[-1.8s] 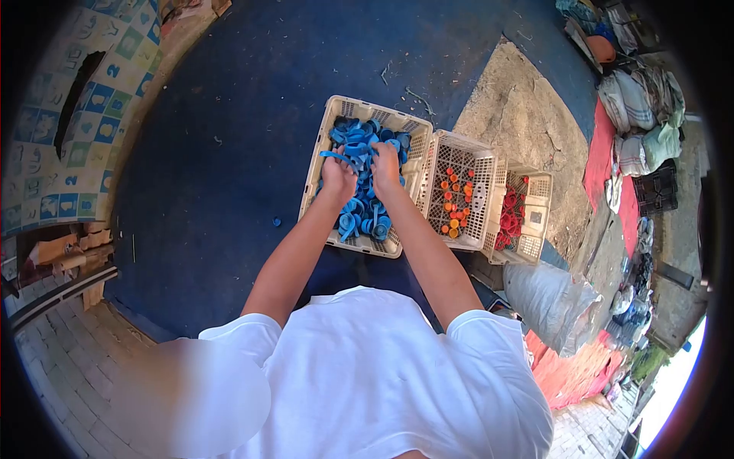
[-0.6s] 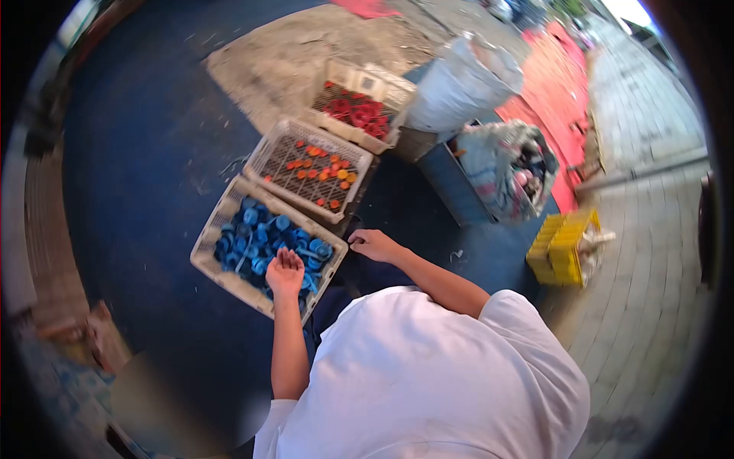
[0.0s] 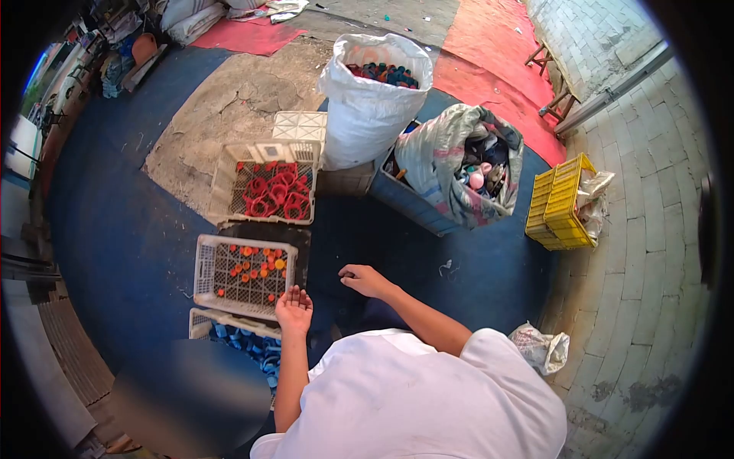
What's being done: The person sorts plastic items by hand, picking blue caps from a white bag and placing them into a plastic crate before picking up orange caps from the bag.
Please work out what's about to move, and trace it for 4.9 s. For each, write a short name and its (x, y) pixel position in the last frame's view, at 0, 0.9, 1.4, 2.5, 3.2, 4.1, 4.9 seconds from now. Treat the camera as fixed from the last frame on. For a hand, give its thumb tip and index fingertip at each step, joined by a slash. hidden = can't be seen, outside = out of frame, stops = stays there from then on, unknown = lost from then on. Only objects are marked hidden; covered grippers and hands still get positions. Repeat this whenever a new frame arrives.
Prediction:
light blue cap with tear strip: hidden hidden hidden hidden (387, 64) (368, 55) (346, 63)
left hand: (285, 294)/(290, 287) (345, 122)/(353, 119) (337, 105)/(344, 102) (329, 80)/(335, 79) (363, 61)/(362, 62) (353, 53)/(364, 52) (328, 60)/(342, 56)
right hand: (344, 281)/(342, 275) (392, 126)/(391, 122) (375, 65)/(378, 59) (373, 67)/(376, 62) (393, 65)/(396, 61) (380, 53)/(378, 47) (354, 79)/(357, 78)

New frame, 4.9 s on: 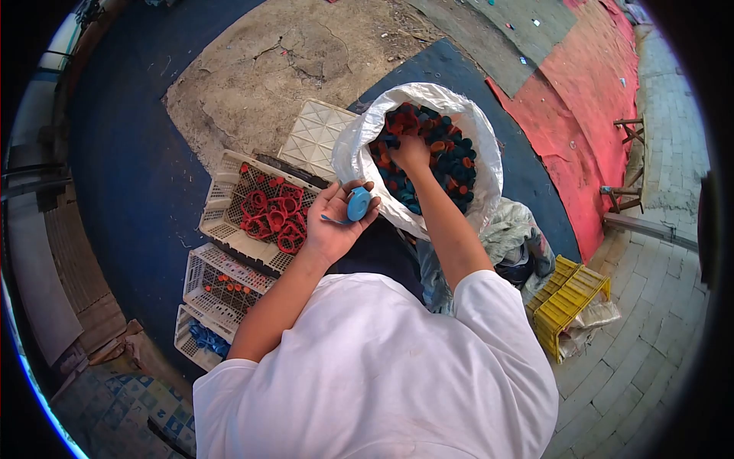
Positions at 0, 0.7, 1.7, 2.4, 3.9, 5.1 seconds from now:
light blue cap with tear strip: (358, 204) (346, 203) (381, 190) (366, 184) (362, 196) (401, 204)
wide blue cap: hidden hidden (390, 213) (358, 206) (352, 218) (393, 226)
left hand: (334, 184)/(358, 182) (321, 186)/(343, 181) (342, 173)/(385, 165) (333, 168)/(363, 161) (327, 184)/(358, 176) (365, 189)/(406, 183)
right hand: (392, 148)/(400, 143) (402, 141)/(403, 142) (410, 199)/(401, 204) (432, 133)/(433, 131) (419, 128)/(407, 98) (465, 192)/(472, 177)

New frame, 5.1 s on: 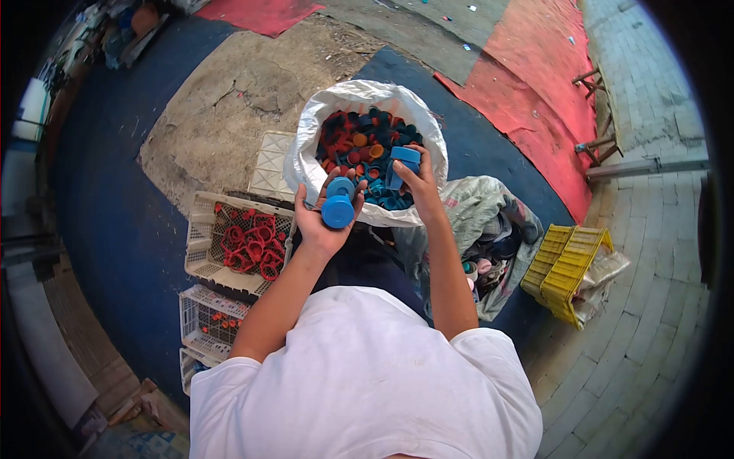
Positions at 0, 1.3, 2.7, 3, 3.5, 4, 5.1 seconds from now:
light blue cap with tear strip: (339, 189) (362, 168) (358, 166) (358, 169) (360, 171) (358, 170) hidden
wide blue cap: (337, 212) (358, 189) (350, 187) (350, 189) (353, 191) (362, 191) (243, 382)
light blue cap: (396, 176) (379, 173) (373, 184) (373, 186) (375, 188) (373, 191) (249, 379)
blue bottle cap: (406, 158) (398, 152) (410, 157) (409, 159) (420, 162) (378, 169) (221, 368)
left hand: (303, 183)/(338, 168) (321, 164)/(358, 149) (317, 161)/(355, 147) (318, 163)/(355, 149) (321, 167)/(360, 151) (313, 176)/(353, 154) (227, 390)/(215, 376)
right hand: (398, 161)/(407, 149) (383, 159)/(405, 141) (405, 150)/(412, 148) (389, 161)/(410, 148) (397, 162)/(427, 152) (383, 163)/(382, 147) (221, 379)/(211, 357)

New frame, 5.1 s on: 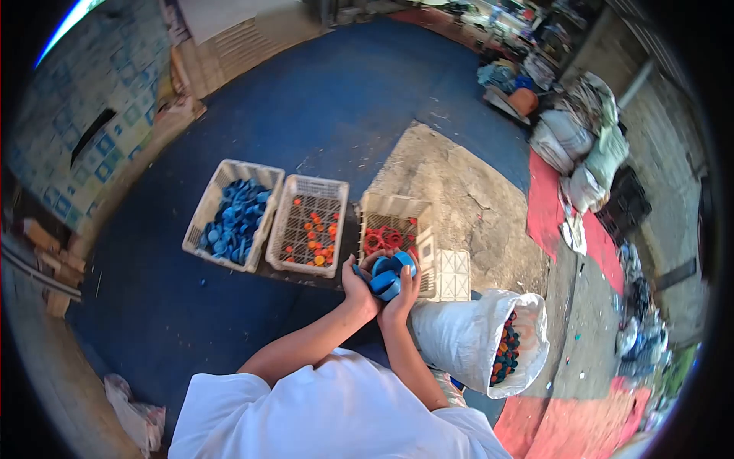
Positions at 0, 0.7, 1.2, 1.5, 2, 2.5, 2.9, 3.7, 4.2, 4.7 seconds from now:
wide blue cap: (383, 282) (216, 270) (198, 226) (199, 216) hidden hidden hidden hidden hidden hidden
light blue cap: (391, 290) (222, 273) (203, 228) (202, 220) hidden hidden hidden hidden hidden hidden
blue bottle cap: (404, 263) (223, 247) (205, 209) (205, 201) hidden hidden hidden hidden hidden hidden
left hand: (352, 257)/(384, 252) (196, 265)/(213, 252) (181, 221)/(198, 214) (185, 210)/(201, 206) (185, 202)/(200, 208) (184, 204)/(197, 208) (196, 207)/(203, 211) (278, 262)/(281, 271) (365, 328)/(368, 336) (466, 344)/(461, 349)
right hand: (407, 266)/(410, 253) (216, 245)/(221, 245) (201, 209)/(204, 207) (199, 202)/(204, 201) (198, 191)/(211, 198) (197, 196)/(210, 203) (213, 226)/(217, 229) (282, 325)/(288, 324) (360, 409)/(362, 406) (448, 388)/(450, 386)

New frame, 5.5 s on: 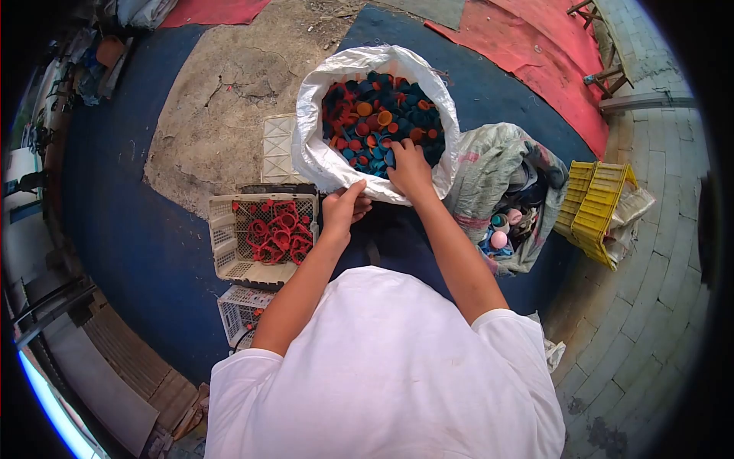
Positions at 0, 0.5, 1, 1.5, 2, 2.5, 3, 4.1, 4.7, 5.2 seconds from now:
light blue bottle cap: (391, 157) (408, 146) (354, 193) (329, 213) (322, 223) (327, 208) (357, 165) (345, 161) (344, 134) (322, 150)
bright blue bottle cap: hidden hidden hidden hidden hidden (386, 91) (387, 131) (364, 129) (367, 161) (352, 164)
deep blue bottle cap: hidden hidden hidden hidden hidden hidden hidden hidden (372, 120) (355, 128)
left hand: (363, 183)/(363, 194) (348, 204)/(355, 213) (335, 168)/(358, 163) (311, 192)/(336, 189) (304, 203)/(329, 196) (312, 186)/(334, 183) (341, 133)/(363, 139) (322, 123)/(359, 108) (311, 120)/(345, 96) (294, 142)/(322, 116)
right hand: (393, 170)/(393, 147) (403, 153)/(411, 132) (361, 213)/(349, 167) (364, 94)/(364, 80) (362, 87)/(350, 70) (381, 105)/(394, 85) (383, 158)/(397, 124) (354, 191)/(351, 150) (392, 111)/(373, 91) (370, 133)/(361, 95)

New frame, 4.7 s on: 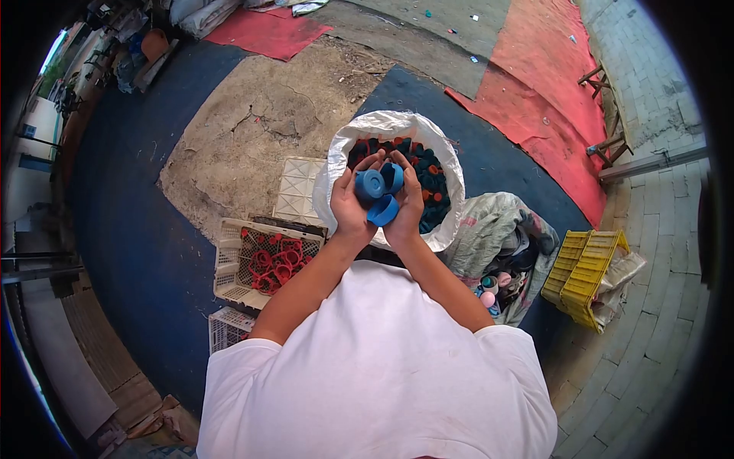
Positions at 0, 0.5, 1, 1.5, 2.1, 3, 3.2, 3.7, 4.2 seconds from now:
light blue bottle cap: (369, 185) (352, 194) (302, 279) (289, 361) (306, 451) (257, 444) hidden hidden hidden
bright blue bottle cap: (383, 210) (372, 210) (324, 279) (307, 356) (313, 447) (262, 439) (253, 439) hidden hidden
deep blue bottle cap: (392, 177) (379, 181) (319, 256) (295, 341) (301, 443) (256, 431) (252, 430) hidden hidden
left hand: (345, 168)/(374, 154) (328, 183)/(354, 167) (279, 279)/(292, 258) (273, 366)/(274, 348) (299, 457)/(295, 451) (257, 450)/(256, 440) (255, 449)/(256, 438) (252, 453)/(254, 442) (240, 437)/(243, 431)
right hand: (410, 172)/(397, 154) (391, 187)/(387, 155) (325, 253)/(314, 230) (293, 345)/(282, 320) (295, 444)/(288, 430) (249, 434)/(249, 423) (249, 433)/(249, 423) (250, 440)/(253, 430) (266, 439)/(262, 435)

